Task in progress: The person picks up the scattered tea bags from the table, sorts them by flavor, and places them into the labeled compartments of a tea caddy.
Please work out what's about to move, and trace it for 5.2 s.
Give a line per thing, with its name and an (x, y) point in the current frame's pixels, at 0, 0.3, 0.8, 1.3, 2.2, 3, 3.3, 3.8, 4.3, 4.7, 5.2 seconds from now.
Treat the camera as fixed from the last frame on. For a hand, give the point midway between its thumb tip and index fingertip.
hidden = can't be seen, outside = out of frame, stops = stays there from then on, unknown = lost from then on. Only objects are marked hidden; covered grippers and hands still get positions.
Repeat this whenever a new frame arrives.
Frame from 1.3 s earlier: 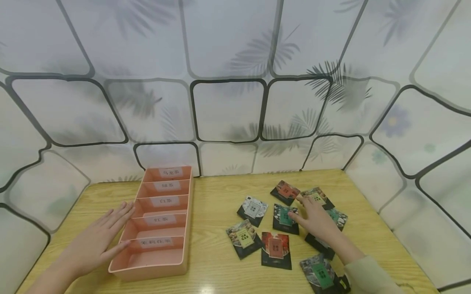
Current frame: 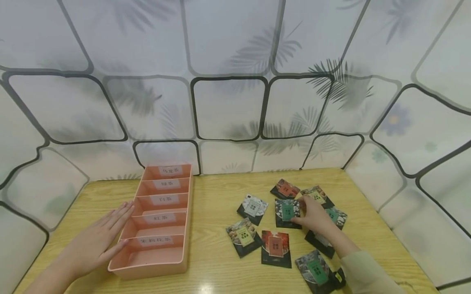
teal-label floral tea bag: (288, 213) (287, 213) (284, 209) (267, 202) (215, 204) (169, 224) (165, 228) (165, 236) (165, 242) (164, 248) (165, 247)
right hand: (293, 210) (295, 206) (294, 201) (278, 194) (228, 194) (184, 212) (179, 219) (178, 228) (180, 231) (179, 233) (181, 225)

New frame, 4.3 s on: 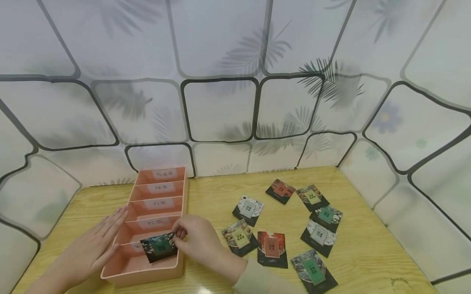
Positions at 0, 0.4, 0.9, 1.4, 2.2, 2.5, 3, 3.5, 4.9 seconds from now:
right hand: (174, 235) (174, 236) (175, 229) (193, 207) (254, 179) (279, 174) (315, 174) (336, 190) (334, 209)

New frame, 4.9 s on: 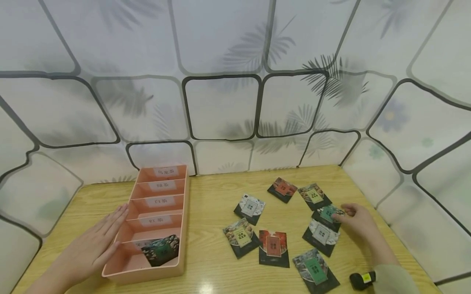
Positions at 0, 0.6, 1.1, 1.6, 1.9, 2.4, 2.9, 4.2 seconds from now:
teal-label floral tea bag: (327, 216) (328, 216) (330, 214) (331, 204) (315, 196) (280, 193) (245, 198) (163, 237)
right hand: (336, 208) (338, 212) (344, 208) (342, 197) (326, 188) (291, 183) (257, 186) (175, 223)

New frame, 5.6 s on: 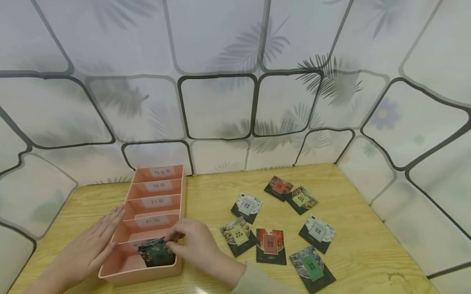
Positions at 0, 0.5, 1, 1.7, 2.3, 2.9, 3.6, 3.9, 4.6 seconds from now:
right hand: (167, 243) (168, 239) (182, 221) (219, 198) (252, 193) (269, 201) (275, 217) (276, 222) (273, 231)

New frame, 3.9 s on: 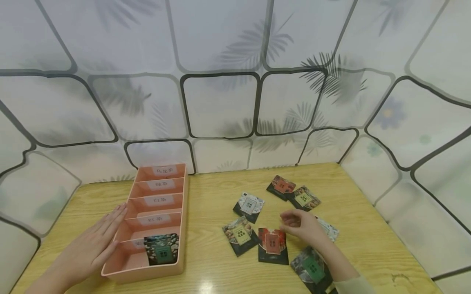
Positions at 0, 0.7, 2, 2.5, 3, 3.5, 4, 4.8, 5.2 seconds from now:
red and black tea bag: (273, 246) (272, 245) (273, 244) (270, 242) (268, 224) (248, 207) (219, 200) (171, 206) (160, 209)
right hand: (279, 222) (275, 231) (277, 238) (277, 233) (273, 217) (253, 200) (226, 192) (178, 198) (167, 202)

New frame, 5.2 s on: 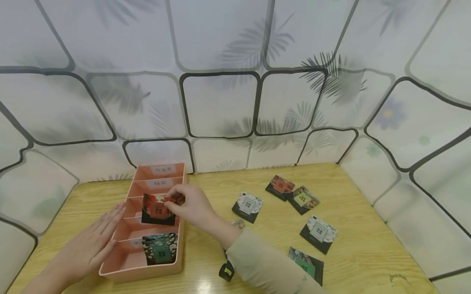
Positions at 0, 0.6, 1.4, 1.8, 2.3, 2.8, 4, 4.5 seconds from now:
red and black tea bag: (159, 209) (163, 216) (164, 219) stops
right hand: (166, 202) (169, 211) (170, 214) (170, 209) (182, 193) (207, 177) (270, 163) (284, 170)

